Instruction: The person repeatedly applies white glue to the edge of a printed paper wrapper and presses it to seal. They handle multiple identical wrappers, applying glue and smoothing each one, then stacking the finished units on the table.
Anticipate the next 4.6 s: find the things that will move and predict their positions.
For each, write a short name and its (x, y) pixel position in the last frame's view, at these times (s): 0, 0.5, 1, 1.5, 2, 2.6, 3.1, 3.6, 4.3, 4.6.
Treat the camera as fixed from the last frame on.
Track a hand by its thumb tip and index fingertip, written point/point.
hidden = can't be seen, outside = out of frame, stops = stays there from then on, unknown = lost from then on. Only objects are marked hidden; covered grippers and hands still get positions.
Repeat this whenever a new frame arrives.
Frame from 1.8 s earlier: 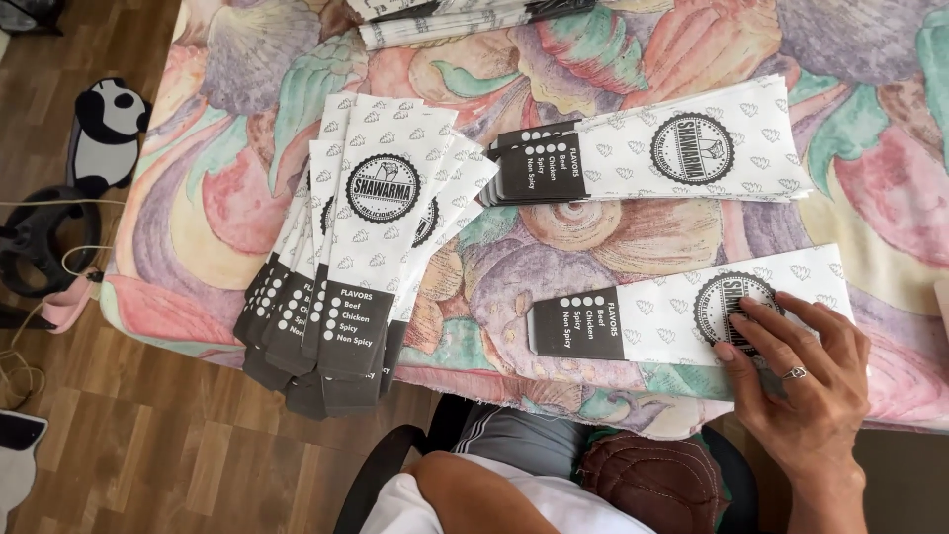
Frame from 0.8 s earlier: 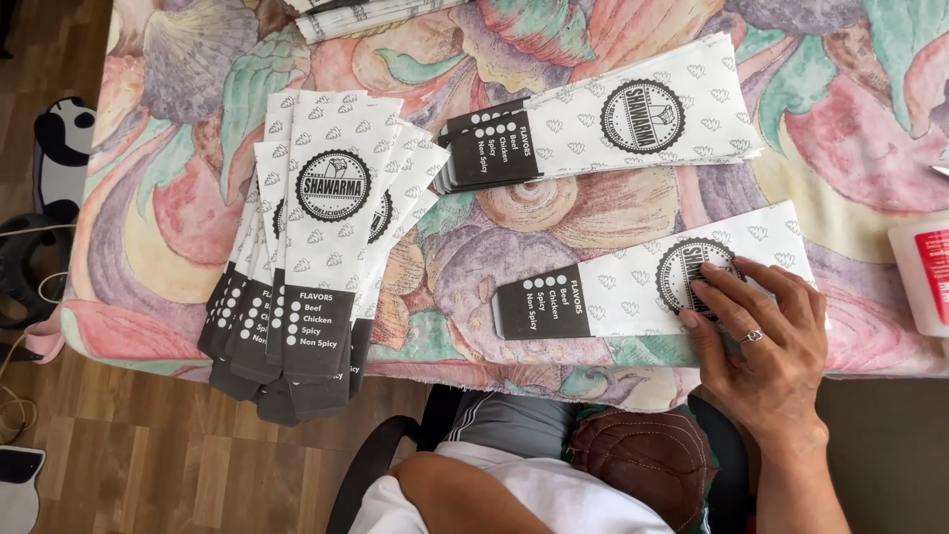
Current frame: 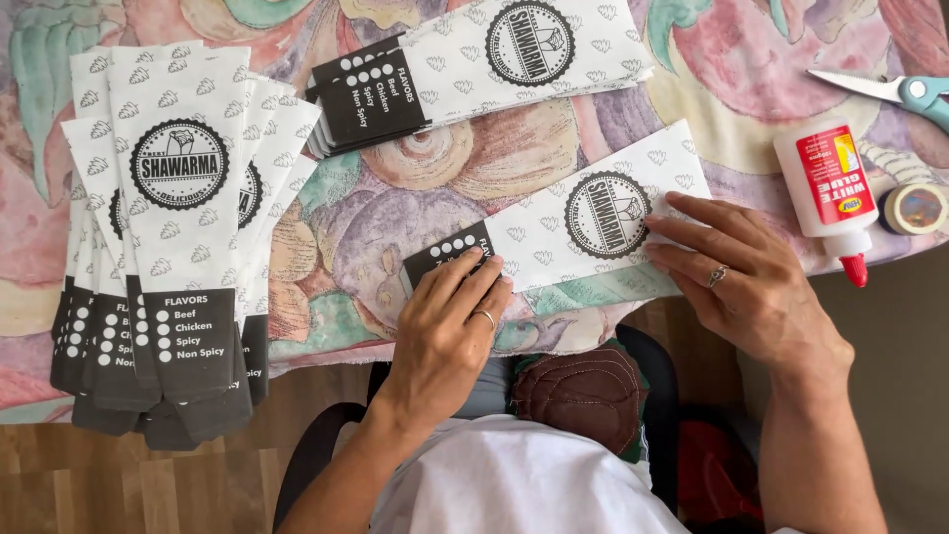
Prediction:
white glue bottle with red cap: (830, 190) (830, 190) (830, 190) (836, 196) (867, 262) (864, 275) (781, 262) (798, 256) (558, 287) (503, 297)
left hand: (502, 290)/(506, 284) (501, 288)/(503, 287) (503, 287)/(499, 291) (536, 283)/(513, 280) (512, 259)/(505, 269) (516, 255)/(511, 266) (521, 244)/(504, 253) (525, 244)/(499, 251) (505, 248)/(503, 249) (492, 240)/(489, 250)
right hand: (665, 262)/(649, 253) (671, 262)/(654, 256) (672, 255)/(664, 245) (792, 218)/(861, 188) (848, 272)/(924, 246) (852, 286)/(937, 260) (772, 269)/(837, 256) (784, 259)/(859, 286) (563, 297)/(605, 301) (505, 307)/(538, 293)

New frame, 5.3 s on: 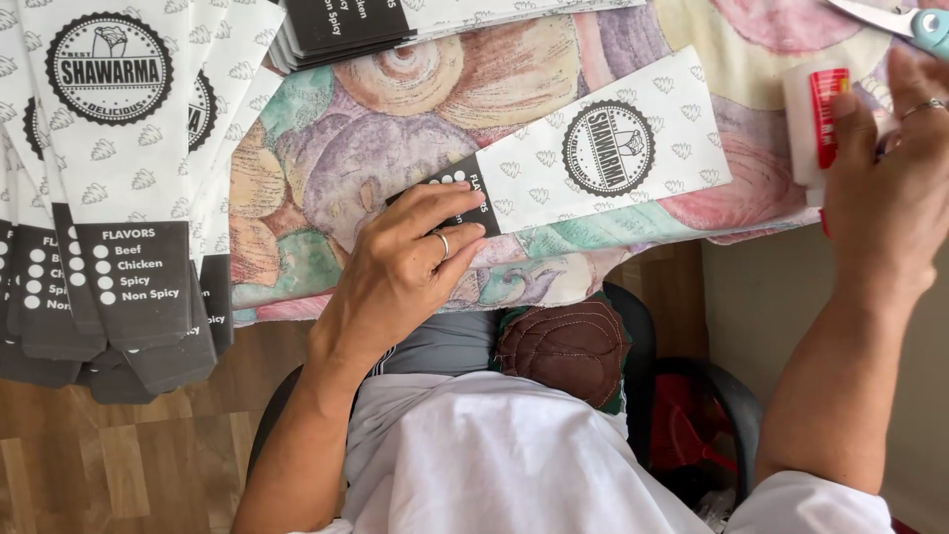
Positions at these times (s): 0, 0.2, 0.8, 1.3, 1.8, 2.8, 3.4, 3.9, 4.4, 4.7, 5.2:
printed shawarma paper wrapper: (564, 160) (566, 161) (561, 163) (558, 165) (562, 157) (555, 168) (584, 237) (113, 156) (111, 165) stops
printed shawarma paper wrapper: (467, 10) (467, 10) (467, 10) (467, 10) (467, 10) (467, 10) (467, 10) (509, 44) (548, 169) stops
left hand: (484, 233)/(480, 228) (486, 235)/(482, 231) (426, 260)/(478, 232) (472, 270)/(477, 229) (516, 218)/(499, 150) (447, 238)/(398, 178) (481, 272)/(486, 237) (81, 195)/outside (444, 240)/(451, 229) stops
right hand: (852, 96)/(907, 60) (673, 195)/(675, 186) (604, 228)/(610, 197) (666, 248)/(704, 155) (516, 241)/(512, 146) (622, 137)/(679, 38) (652, 40)/outside (578, 51)/(553, 42) (664, 206)/(653, 198) (670, 200)/(654, 191) (667, 197)/(658, 191)

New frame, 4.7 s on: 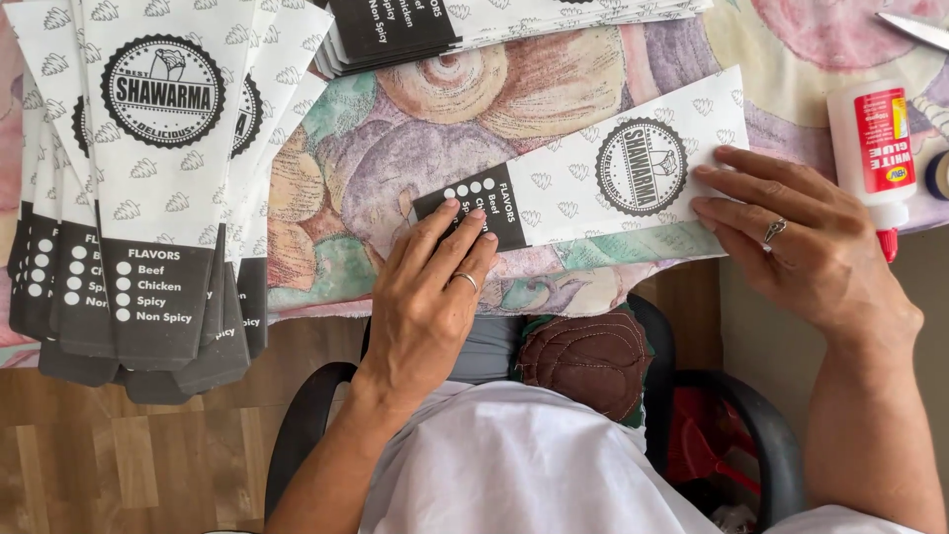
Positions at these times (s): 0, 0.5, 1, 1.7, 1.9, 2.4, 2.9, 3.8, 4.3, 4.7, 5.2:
white glue bottle with red cap: (875, 151) (875, 151) (875, 151) (875, 151) (875, 151) (875, 151) (875, 151) (875, 163) (918, 199) (916, 204) (644, 228)
printed shawarma paper wrapper: (590, 179) (595, 178) (597, 186) (583, 185) (581, 184) (588, 183) (597, 185) (601, 175) (614, 184) (608, 180) (603, 179)
left hand: (486, 247)/(491, 240) (482, 244)/(493, 241) (481, 253)/(511, 238) (542, 203)/(535, 146) (503, 218)/(478, 173) (537, 232)/(530, 167) (529, 229)/(563, 202) (515, 223)/(541, 215) (532, 179)/(522, 188) (528, 174)/(515, 179) (526, 155)/(503, 172)
right hand: (713, 216)/(698, 206) (710, 212)/(701, 206) (605, 219)/(596, 192) (611, 226)/(600, 131) (610, 225)/(602, 129) (608, 222)/(601, 128) (674, 189)/(753, 64) (856, 172)/(879, 169) (875, 221)/outside (885, 213)/outside (626, 239)/(682, 258)

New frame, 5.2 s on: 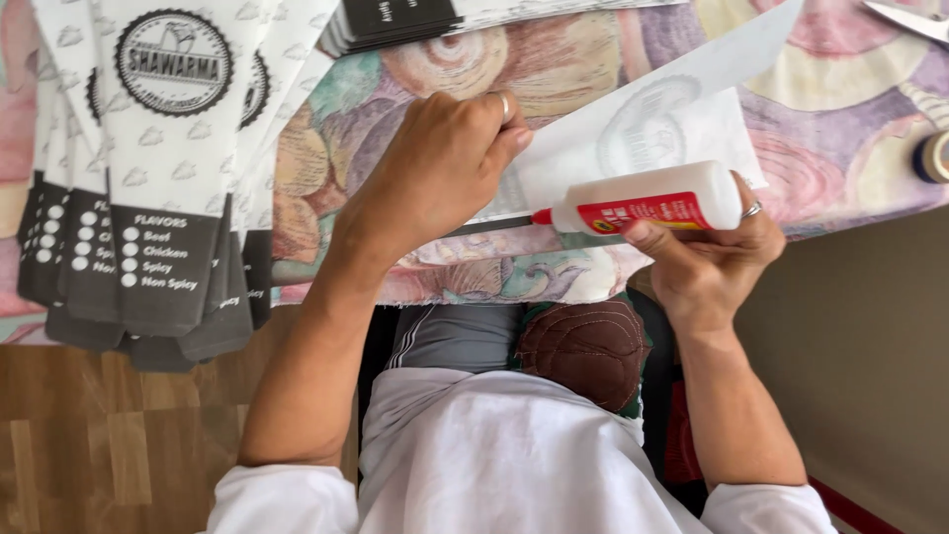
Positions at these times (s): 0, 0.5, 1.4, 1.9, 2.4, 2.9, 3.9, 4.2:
white glue bottle with red cap: (641, 205) (572, 188) (859, 110) stops
printed shawarma paper wrapper: (601, 151) (603, 134) (592, 155) (588, 155) (597, 156) (600, 157) (199, 127) (199, 127)
printed shawarma paper wrapper: (512, 7) (512, 7) (512, 7) (512, 7) (512, 7) (512, 7) (596, 99) (613, 159)
left hand: (527, 133)/(504, 151) (518, 139)/(513, 148) (515, 233)/(535, 211) (491, 247)/(534, 213) (572, 201)/(557, 124) (589, 263)/(554, 165) (278, 157)/(280, 142) (514, 228)/(529, 219)
right hand: (623, 219)/(678, 237) (567, 212)/(591, 186) (677, 195)/(670, 191) (570, 206)/(560, 112) (660, 172)/(686, 74) (661, 176)/(697, 67) (661, 120)/(624, 108) (686, 203)/(679, 190)

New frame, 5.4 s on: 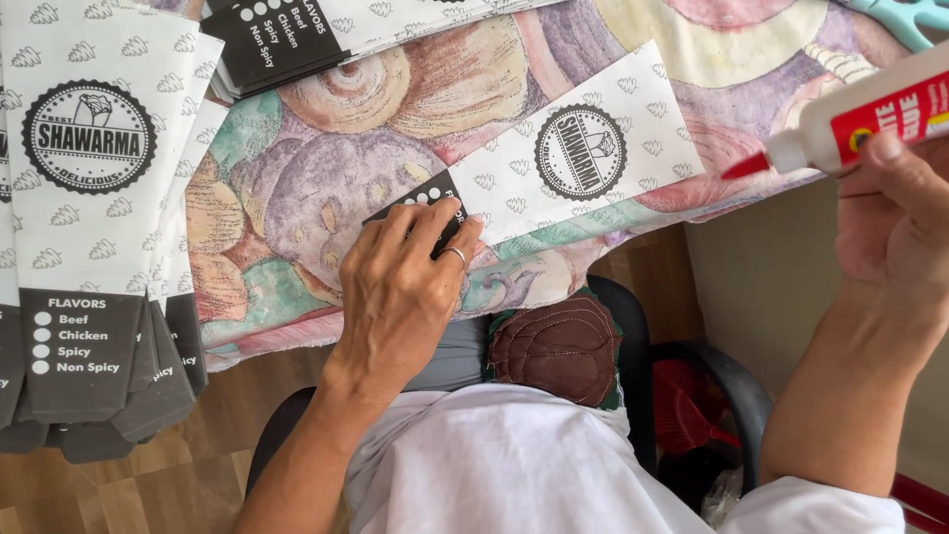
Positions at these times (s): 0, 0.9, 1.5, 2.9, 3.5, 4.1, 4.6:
white glue bottle with red cap: (867, 116) (719, 183) (843, 151) (809, 94) (780, 95) stops
left hand: (476, 226)/(458, 245) (459, 199)/(446, 231) (461, 192)/(439, 201) (468, 206)/(446, 215) (470, 240)/(479, 239) (456, 269)/(480, 240) (488, 277)/(448, 243)
right hand: (876, 135)/(931, 53) (707, 212)/(786, 169) (830, 159)/(911, 142) (865, 79)/(870, 61) (599, 216)/(579, 209) (502, 311)/(482, 223) (621, 243)/(632, 167)

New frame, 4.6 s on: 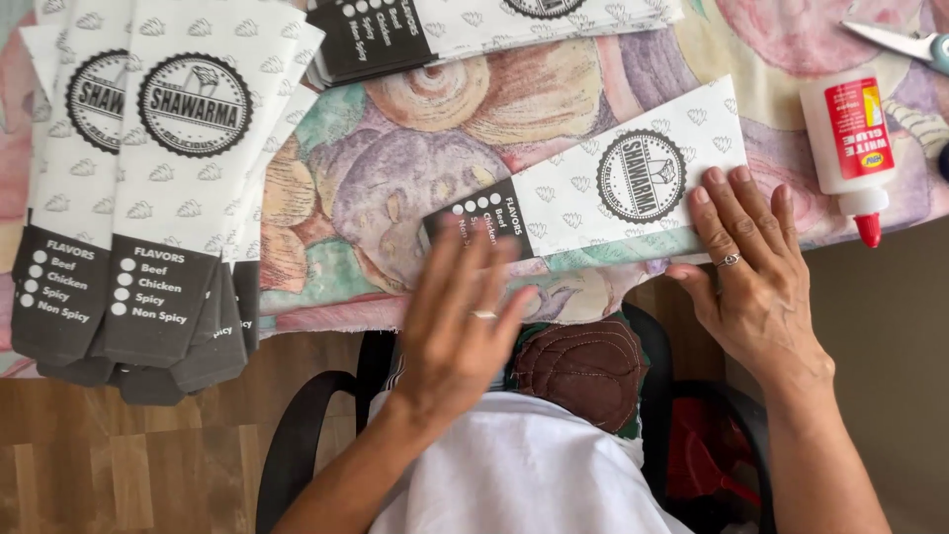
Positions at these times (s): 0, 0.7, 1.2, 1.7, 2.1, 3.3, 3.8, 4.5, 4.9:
white glue bottle with red cap: (850, 141) (850, 141) (850, 141) (850, 141) (848, 150) (857, 208) (861, 199) (682, 224) (536, 235)
printed shawarma paper wrapper: (590, 190) (179, 122) (167, 155) stops
printed shawarma paper wrapper: (489, 21) (494, 1) (586, 172) (595, 177) (598, 176) (599, 173) (599, 176) (603, 172) (603, 167)
left hand: (535, 283)/(506, 244) (127, 200)/(49, 160) (421, 222)/(419, 219) (508, 242)/(514, 240) (501, 238)/(515, 223) (517, 199)/(499, 210) (518, 198)/(498, 206) (516, 187)/(495, 194) (512, 181)/(499, 180)
right hand: (671, 267)/(694, 195) (569, 63)/outside (675, 223)/(616, 183) (702, 214)/(689, 209) (820, 180)/(859, 156) (830, 210)/(904, 216) (840, 209)/(909, 204) (673, 243)/(717, 253) (525, 253)/(582, 252)

